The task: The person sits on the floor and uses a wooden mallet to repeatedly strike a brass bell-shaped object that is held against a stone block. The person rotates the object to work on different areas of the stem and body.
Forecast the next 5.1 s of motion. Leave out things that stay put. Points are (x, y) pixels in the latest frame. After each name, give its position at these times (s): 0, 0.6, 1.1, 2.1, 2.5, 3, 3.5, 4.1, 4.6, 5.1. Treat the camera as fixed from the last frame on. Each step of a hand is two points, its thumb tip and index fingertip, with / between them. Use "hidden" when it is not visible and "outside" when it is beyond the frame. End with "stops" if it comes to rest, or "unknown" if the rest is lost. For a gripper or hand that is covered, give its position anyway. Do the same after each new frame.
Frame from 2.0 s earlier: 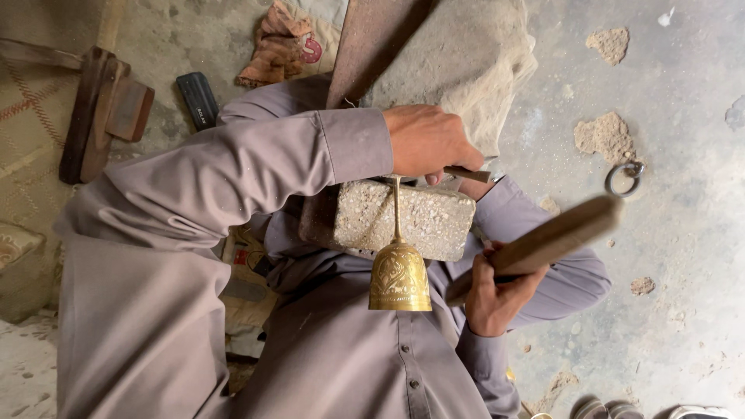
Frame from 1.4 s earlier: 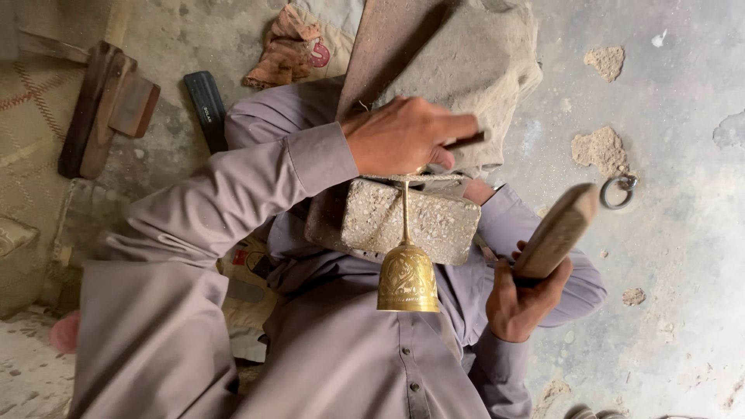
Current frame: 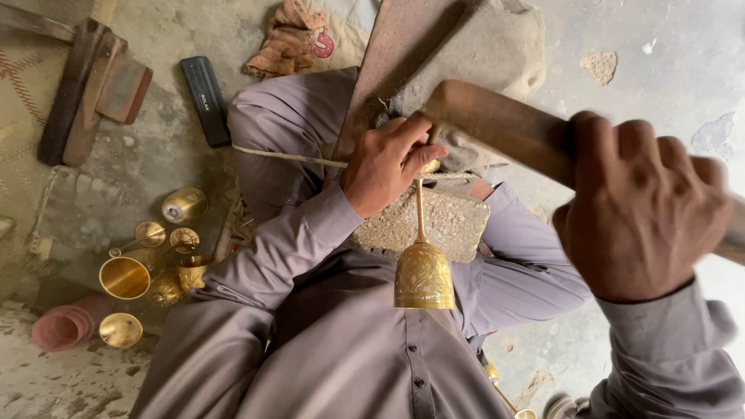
wooden mallet: (559, 151) (591, 167) (585, 205) (591, 139) (486, 104) (544, 135) (604, 169) (492, 257) (491, 272) (517, 262)
small chisel: (426, 130) (469, 146) (478, 161) (441, 139) (392, 132) (427, 134) (452, 151) (370, 126) (413, 135) (479, 147)
left hand: (447, 150)/(429, 127) (455, 154)/(469, 138) (456, 163)/(477, 149) (436, 152)/(442, 136) (410, 149)/(399, 143) (430, 158)/(434, 131) (431, 152)/(455, 148) (389, 139)/(380, 133) (415, 154)/(406, 137) (477, 172)/(488, 146)
right hand: (598, 140)/(603, 118) (594, 205)/(596, 169) (550, 237)/(585, 204) (565, 177)/(573, 153) (537, 123)/(542, 117) (574, 144)/(571, 112) (593, 190)/(599, 169) (472, 278)/(499, 243) (440, 303)/(454, 276) (485, 277)/(501, 257)

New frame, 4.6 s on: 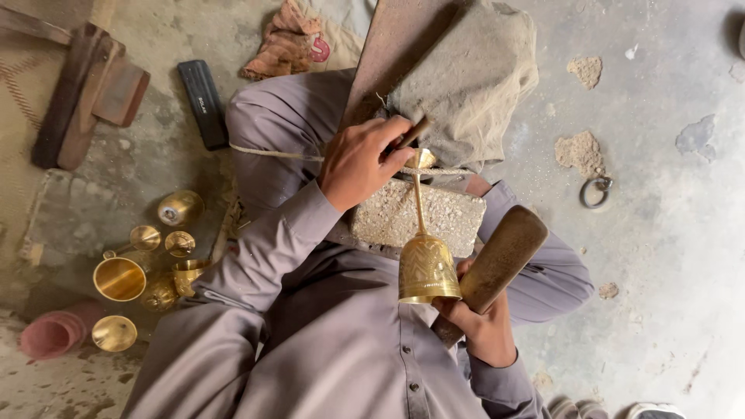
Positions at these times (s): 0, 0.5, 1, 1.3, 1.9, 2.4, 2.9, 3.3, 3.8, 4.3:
wooden mallet: (491, 270) (520, 262) (515, 242) (521, 218) (538, 210) (553, 211) (558, 187) (513, 222) (494, 226) (512, 210)
small chisel: (411, 134) (477, 145) (477, 172) (476, 169) (468, 144) (463, 139) (466, 145) (468, 167) (470, 172) (467, 164)
left hand: (413, 153)/(404, 135) (475, 169)/(486, 143) (448, 175)/(471, 164) (451, 161)/(469, 160) (450, 161)/(466, 134) (455, 164)/(463, 130) (453, 164)/(462, 139) (451, 165)/(469, 161) (451, 166)/(473, 169) (449, 161)/(465, 156)
right hand: (440, 303)/(454, 276) (486, 277)/(502, 257) (478, 264)/(501, 244) (485, 249)/(515, 226) (534, 243)/(559, 207) (546, 243)/(574, 206) (528, 235)/(554, 198) (487, 259)/(514, 231) (475, 258)/(511, 236) (495, 243)/(527, 218)

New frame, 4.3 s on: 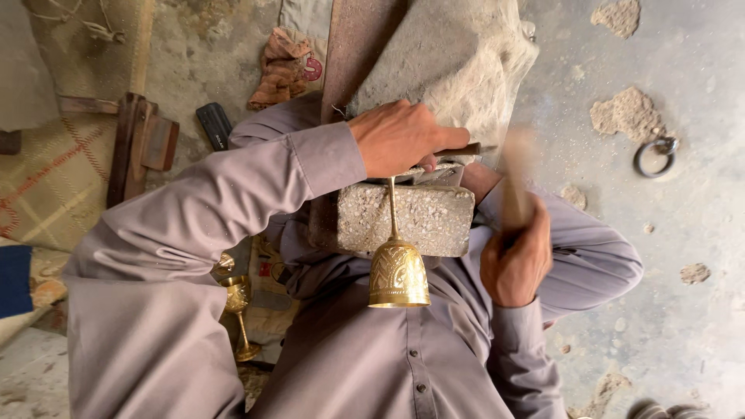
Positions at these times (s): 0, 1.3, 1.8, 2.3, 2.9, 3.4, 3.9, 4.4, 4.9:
wooden mallet: (517, 192) (561, 194) (483, 264) (483, 264) (483, 264) (518, 242) (576, 193) (540, 220) (551, 197)
small chisel: (459, 150) (469, 158) (319, 150) (305, 196) (318, 155) (434, 132) (442, 154) (448, 169) (425, 129)
left hand: (437, 151)/(456, 142) (445, 147)/(473, 143) (331, 158)/(321, 151) (329, 198)/(318, 189) (336, 171)/(325, 151) (429, 158)/(435, 122) (429, 170)/(451, 147) (428, 157)/(459, 159) (426, 159)/(432, 118)
right hand: (509, 231)/(539, 198) (507, 234)/(543, 211) (509, 273)/(515, 251) (495, 191)/(480, 176) (582, 205)/(569, 204) (490, 257)/(529, 253) (525, 240)/(552, 215) (507, 245)/(537, 228) (538, 241)/(566, 208)

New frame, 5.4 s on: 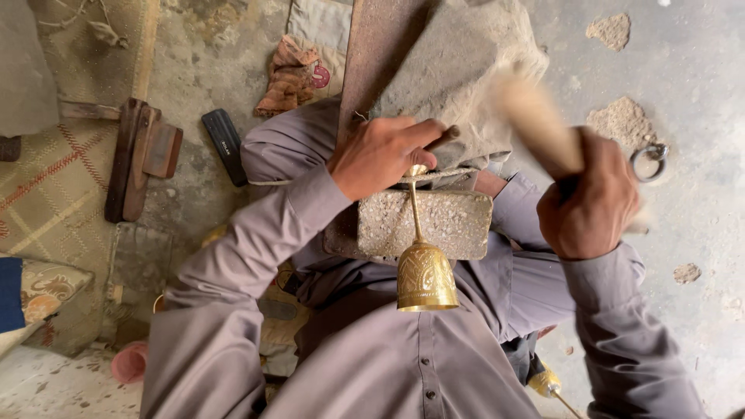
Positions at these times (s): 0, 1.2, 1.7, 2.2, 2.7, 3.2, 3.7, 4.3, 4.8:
wooden mallet: (556, 149) (600, 128) (558, 157) (477, 125) (500, 135) (494, 265) (485, 280) (565, 239) (550, 207)
small chisel: (440, 140) (453, 152) (450, 161) (387, 160) (427, 158) (355, 166) (363, 154) (479, 155) (474, 169)
left hand: (438, 160)/(441, 136) (439, 158)/(463, 145) (433, 165)/(454, 152) (403, 167)/(390, 164) (424, 176)/(427, 155) (375, 170)/(368, 168) (383, 164)/(370, 158) (457, 175)/(482, 144) (452, 160)/(479, 157)
right hand: (581, 163)/(578, 134) (590, 189)/(599, 153) (597, 177)/(603, 138) (514, 111)/(517, 108) (571, 150)/(558, 121) (477, 293)/(505, 264) (457, 316)/(458, 302) (529, 266)/(548, 243) (524, 236)/(555, 210)

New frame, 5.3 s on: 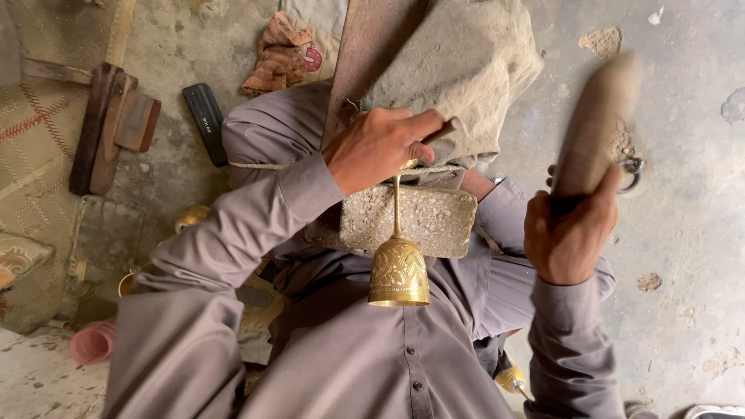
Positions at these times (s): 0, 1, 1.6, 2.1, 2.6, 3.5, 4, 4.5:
wooden mallet: (591, 140) (577, 169) (545, 203) (551, 213) (582, 143) (545, 136) (548, 203) (564, 107)
small chisel: (438, 133) (457, 151) (460, 153) (459, 163) (437, 149) (428, 144) (423, 168) (401, 149)
left hand: (438, 154)/(441, 128) (442, 155)/(459, 141) (443, 167)/(457, 140) (436, 163)/(462, 150) (433, 167)/(436, 141) (425, 162)/(436, 139) (416, 172)/(426, 162) (407, 167)/(401, 140)
right hand: (557, 199)/(585, 168) (533, 220)/(560, 192) (532, 242)/(560, 212) (518, 238)/(545, 218) (544, 199)/(564, 173) (565, 176)/(568, 146) (564, 205)/(562, 180) (536, 167)/(556, 126)

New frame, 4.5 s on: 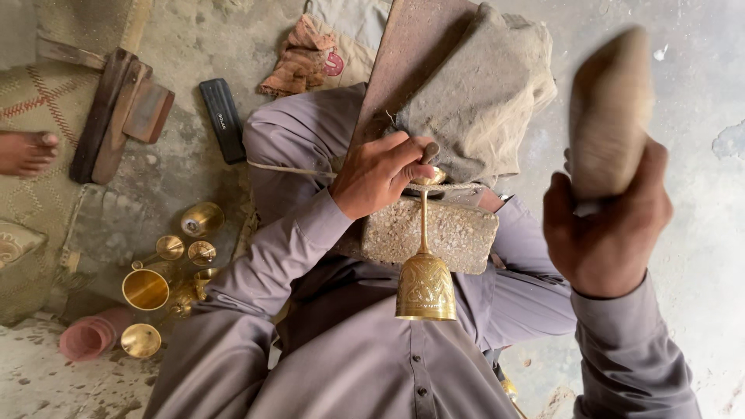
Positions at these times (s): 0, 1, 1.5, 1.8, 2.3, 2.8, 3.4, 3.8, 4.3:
wooden mallet: (608, 128) (407, 290) (464, 280) (563, 181) (589, 111) (577, 152) (589, 114) (550, 158) (584, 152)
small chisel: (428, 155) (368, 129) (409, 132) (437, 142) (444, 140) (442, 143) (449, 137) (449, 139) (430, 132)
engraved brass goblet: (425, 274) (419, 256) (406, 260) stops
left hand: (433, 173)/(429, 146) (388, 142)/(375, 136) (429, 155)/(415, 132) (448, 160)/(440, 134) (446, 163)/(444, 133) (443, 161)/(446, 127) (443, 162)/(450, 127) (441, 162)/(449, 130) (441, 152)/(430, 123)
right hand: (572, 183)/(599, 145) (413, 323)/(448, 282) (439, 314)/(445, 280) (538, 235)/(570, 190) (577, 150)/(581, 129) (578, 156)/(586, 123) (567, 168)/(570, 147) (567, 186)/(566, 167) (559, 208)/(617, 150)

